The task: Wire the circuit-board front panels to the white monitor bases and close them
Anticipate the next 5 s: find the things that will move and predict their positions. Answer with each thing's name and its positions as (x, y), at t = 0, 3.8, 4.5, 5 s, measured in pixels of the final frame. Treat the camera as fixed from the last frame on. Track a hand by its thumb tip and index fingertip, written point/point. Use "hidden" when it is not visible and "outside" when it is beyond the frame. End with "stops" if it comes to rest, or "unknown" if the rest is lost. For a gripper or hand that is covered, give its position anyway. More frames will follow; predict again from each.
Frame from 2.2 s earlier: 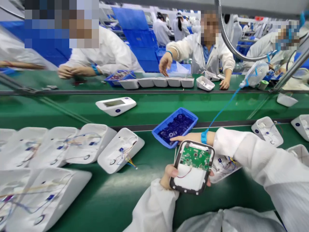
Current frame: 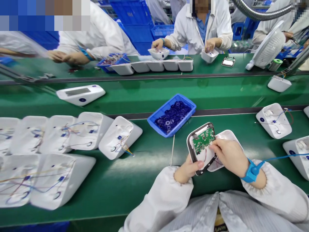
right hand: (211, 145)/(212, 150) (210, 153)/(208, 154) (206, 154)/(206, 158) (207, 152)/(209, 149)

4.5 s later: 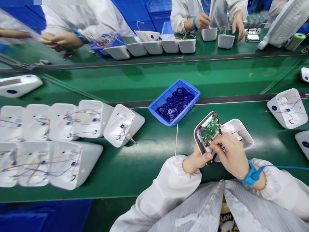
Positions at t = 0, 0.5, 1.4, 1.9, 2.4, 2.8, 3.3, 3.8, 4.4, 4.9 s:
monitor front panel with circuit board: (208, 136) (211, 139) (222, 136) (224, 135) (221, 134) (218, 132) (219, 130) (215, 130) (221, 132) (221, 131)
left hand: (211, 155)/(218, 137) (212, 158)/(222, 140) (202, 139)/(210, 126) (228, 170)/(217, 119) (225, 171)/(221, 122) (221, 167)/(220, 121) (217, 157)/(222, 124) (212, 155)/(217, 125) (220, 162)/(222, 123) (220, 161)/(222, 123)
right hand: (213, 144)/(213, 148) (214, 142)/(216, 138) (228, 125)/(226, 123) unknown

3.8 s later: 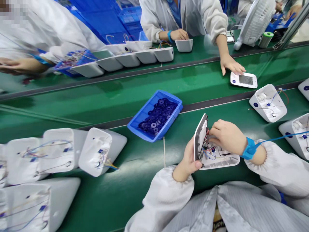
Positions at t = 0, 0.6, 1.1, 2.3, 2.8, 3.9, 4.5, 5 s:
monitor front panel with circuit board: (201, 139) (205, 141) (205, 139) (207, 140) (206, 140) (218, 149) (219, 140) (209, 143)
white monitor base: (219, 155) (219, 155) (219, 155) (219, 155) (219, 155) (224, 152) (219, 146) (209, 148)
left hand: (199, 166)/(203, 132) (206, 174)/(206, 130) (207, 173)/(206, 130) (208, 170)/(207, 130) (208, 171)/(208, 130) (215, 167)/(218, 139) (220, 155)/(214, 124) (209, 137)/(195, 119)
right hand: (208, 138)/(211, 136) (211, 157)/(209, 154) (211, 159)/(215, 156) (212, 149)/(209, 151) (214, 152)/(213, 152) (216, 138)/(214, 138) (233, 148)/(227, 138) (219, 149)/(217, 128)

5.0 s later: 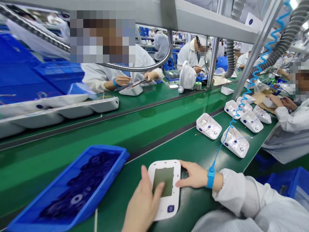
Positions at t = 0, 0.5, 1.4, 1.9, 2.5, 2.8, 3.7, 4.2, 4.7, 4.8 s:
monitor front panel with circuit board: (164, 187) (167, 186) (142, 212) (115, 221) outside hidden (64, 231) (125, 190) (101, 202) (105, 199)
white monitor base: (166, 193) (170, 191) (165, 200) (157, 202) outside outside (81, 229) (121, 197) (97, 209) (102, 206)
small blue plastic ring: hidden hidden hidden hidden hidden hidden hidden (161, 163) (167, 170) (168, 170)
left hand: (162, 179)/(146, 165) (154, 161)/(150, 155) (184, 198)/(171, 165) (187, 201)/(172, 165) (174, 193)/(164, 171) (155, 201)/(152, 190) (159, 197)/(148, 182) (157, 196)/(149, 182) stops
right hand: (175, 188)/(170, 165) (173, 167)/(172, 159) (170, 205)/(155, 179) (170, 204)/(155, 181) (146, 177)/(137, 165) (101, 174)/(97, 172) (79, 180)/(94, 173) (159, 167)/(160, 168) (164, 173)/(167, 166) (164, 174)/(160, 162)

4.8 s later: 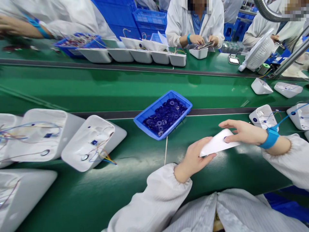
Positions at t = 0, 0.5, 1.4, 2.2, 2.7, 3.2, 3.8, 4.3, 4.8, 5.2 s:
monitor front panel with circuit board: (217, 138) (218, 138) (208, 79) (163, 79) stops
white monitor base: (219, 142) (219, 142) (208, 87) (165, 88) stops
white monitor base: (261, 86) (261, 86) (261, 86) (237, 94) (238, 159) (230, 156) (219, 157) (220, 153) (224, 152) (216, 151)
white monitor base: (93, 142) (93, 142) (93, 142) (93, 142) (93, 142) (93, 142) (93, 142) (89, 140) (82, 138) (78, 141)
left hand: (215, 155)/(213, 140) (214, 152)/(210, 138) (203, 140)/(204, 130) (201, 138)/(204, 132) (216, 174)/(218, 147) (210, 159)/(212, 144) (213, 161)/(213, 150) (96, 159)/(95, 158) (94, 141)/(89, 149) (208, 167)/(204, 142)
right hand: (223, 140)/(218, 129) (222, 140)/(217, 133) (211, 85)/(212, 85) (239, 101)/(234, 108) (250, 128)/(253, 121) (260, 130)/(264, 121) (232, 143)/(229, 138) (230, 142)/(225, 136) (232, 138)/(223, 140) (227, 131)/(222, 121)

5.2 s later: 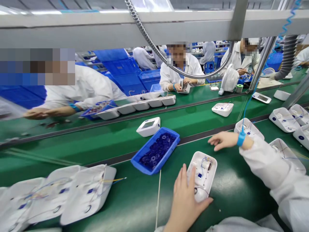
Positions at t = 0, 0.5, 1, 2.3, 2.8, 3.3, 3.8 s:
white monitor base: (201, 175) (200, 183) (156, 205) outside outside stops
white monitor base: (223, 110) (215, 114) (193, 203) (110, 227) (110, 223) (124, 190) (122, 184)
left hand: (204, 195)/(193, 168) (192, 209)/(198, 178) (158, 231)/(152, 207) outside (130, 217)/(132, 224) (138, 192)/(143, 191) (138, 175)/(141, 176)
right hand: (214, 151)/(208, 143) (220, 119)/(224, 116) (214, 192)/(217, 192) (165, 203)/(160, 204) (191, 183)/(191, 184) (193, 176)/(190, 172) (173, 151)/(173, 144)

